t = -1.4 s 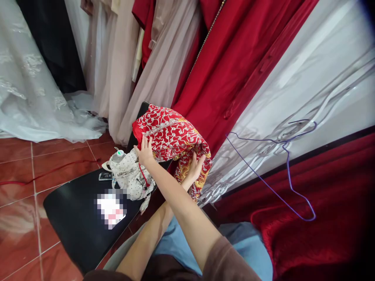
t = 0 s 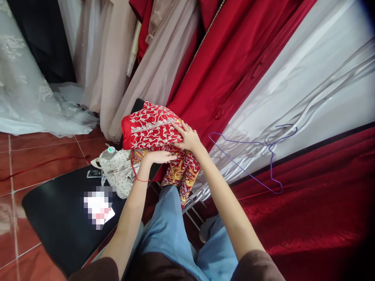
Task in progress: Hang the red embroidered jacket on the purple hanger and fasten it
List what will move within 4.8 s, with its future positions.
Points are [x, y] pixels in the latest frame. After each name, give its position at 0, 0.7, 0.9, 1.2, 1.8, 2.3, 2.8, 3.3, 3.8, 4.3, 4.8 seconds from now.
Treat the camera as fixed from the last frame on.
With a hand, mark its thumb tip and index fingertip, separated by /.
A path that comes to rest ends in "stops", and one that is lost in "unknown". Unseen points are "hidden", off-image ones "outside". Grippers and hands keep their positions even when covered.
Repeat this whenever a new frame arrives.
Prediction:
red embroidered garment with plain red band: [164, 139] [164, 135] [165, 133] [167, 134] [192, 127] [213, 167] [241, 196] [237, 203] [227, 203] stops
left hand: [174, 144]/[174, 152] [146, 131]/[144, 129] [146, 127]/[141, 122] [151, 121]/[140, 109] [156, 127]/[145, 122] [193, 138]/[188, 136] [256, 154]/[235, 157] [252, 162]/[243, 153] [214, 150]/[224, 141] [226, 159]/[228, 159] [243, 175]/[235, 172]
right hand: [174, 144]/[173, 123] [169, 138]/[172, 122] [169, 142]/[172, 123] [160, 120]/[162, 110] [228, 94]/[226, 108] [257, 172]/[254, 167] [266, 230]/[245, 240] [259, 226]/[255, 220] [260, 240]/[260, 232] [276, 209]/[268, 205] [275, 208]/[265, 204]

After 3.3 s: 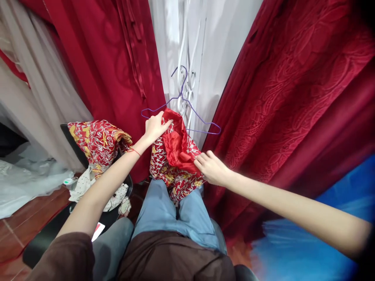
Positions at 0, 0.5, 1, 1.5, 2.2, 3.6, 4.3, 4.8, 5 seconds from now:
red embroidered garment with plain red band: [176, 160] [173, 165] [181, 163] [183, 164] [182, 167] [180, 163] [177, 159] [174, 159] [174, 158]
left hand: [171, 120]/[165, 117] [148, 129]/[153, 116] [160, 130]/[165, 128] [183, 134]/[180, 134] [175, 139]/[173, 141] [175, 138]/[173, 141] [153, 151]/[153, 153] [150, 134]/[150, 131] [152, 134]/[149, 137]
right hand: [198, 167]/[196, 164] [203, 177]/[202, 171] [218, 144]/[216, 144] [218, 143]/[214, 144] [223, 145]/[218, 147] [193, 123]/[196, 124] [191, 125]/[193, 126] stops

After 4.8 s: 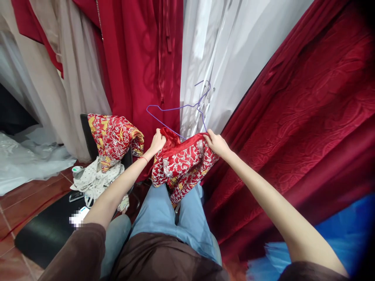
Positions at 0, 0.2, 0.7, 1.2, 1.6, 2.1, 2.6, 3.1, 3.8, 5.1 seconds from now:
red embroidered garment with plain red band: [183, 164] [183, 163] [181, 161] [182, 156] [182, 156] [193, 160] [195, 160] [195, 158] [191, 163] [189, 165]
left hand: [163, 136]/[164, 133] [165, 137]/[162, 139] [150, 122]/[150, 122] unknown
right hand: [204, 135]/[205, 136] [204, 135]/[205, 136] [207, 135]/[208, 136] [213, 134]/[212, 134] [212, 134]/[208, 134] [229, 127]/[229, 131] [243, 124]/[239, 129] [241, 122]/[249, 135] [234, 127]/[231, 134] [181, 135]/[172, 135]

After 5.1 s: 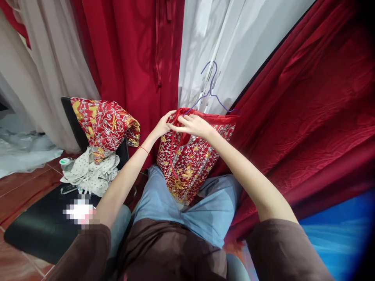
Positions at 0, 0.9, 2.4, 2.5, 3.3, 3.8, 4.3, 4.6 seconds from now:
red embroidered garment with plain red band: [190, 156] [188, 160] [192, 161] [192, 161] [193, 161] [195, 162] stops
left hand: [178, 120]/[179, 111] [178, 114]/[173, 123] [169, 114]/[166, 113] [170, 113]/[167, 114] [185, 100]/[184, 104] [237, 123]/[230, 121] [230, 126]/[225, 125] [229, 124]/[226, 125]
right hand: [183, 124]/[173, 124] [206, 128]/[208, 133] [232, 132]/[239, 122] [233, 133]/[246, 121] [239, 139]/[243, 129] [242, 140]/[243, 131] [251, 138]/[245, 136] [247, 132]/[248, 131]

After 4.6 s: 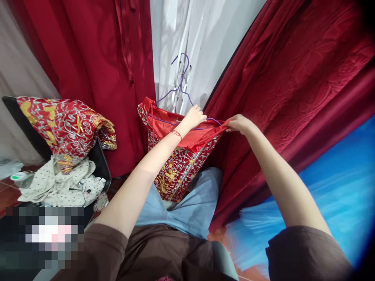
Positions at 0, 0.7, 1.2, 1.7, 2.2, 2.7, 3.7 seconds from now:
red embroidered garment with plain red band: [179, 158] [173, 152] [171, 153] [172, 150] [174, 152] [173, 150] [171, 146]
left hand: [205, 119]/[202, 119] [161, 105]/[148, 90] [131, 88]/[135, 98] [132, 90]/[134, 95] [145, 86]/[148, 93] [140, 88]/[144, 95] [146, 119]/[143, 94]
right hand: [221, 125]/[221, 124] [213, 113]/[211, 109] [211, 112]/[209, 110] [213, 115]/[209, 114] [209, 109]/[206, 106] [171, 115]/[168, 107] [161, 106]/[158, 108]

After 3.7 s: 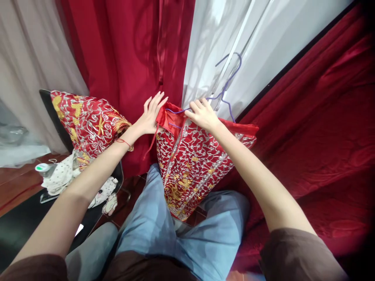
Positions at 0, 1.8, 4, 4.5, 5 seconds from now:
red embroidered garment with plain red band: [193, 162] [200, 160] [203, 161] [199, 161] [198, 161]
left hand: [170, 127]/[170, 98] [188, 107]/[183, 117] unknown
right hand: [188, 113]/[184, 115] [176, 152]/[175, 154] [181, 168]/[180, 168] [181, 170]/[181, 172] [181, 173]/[179, 174]

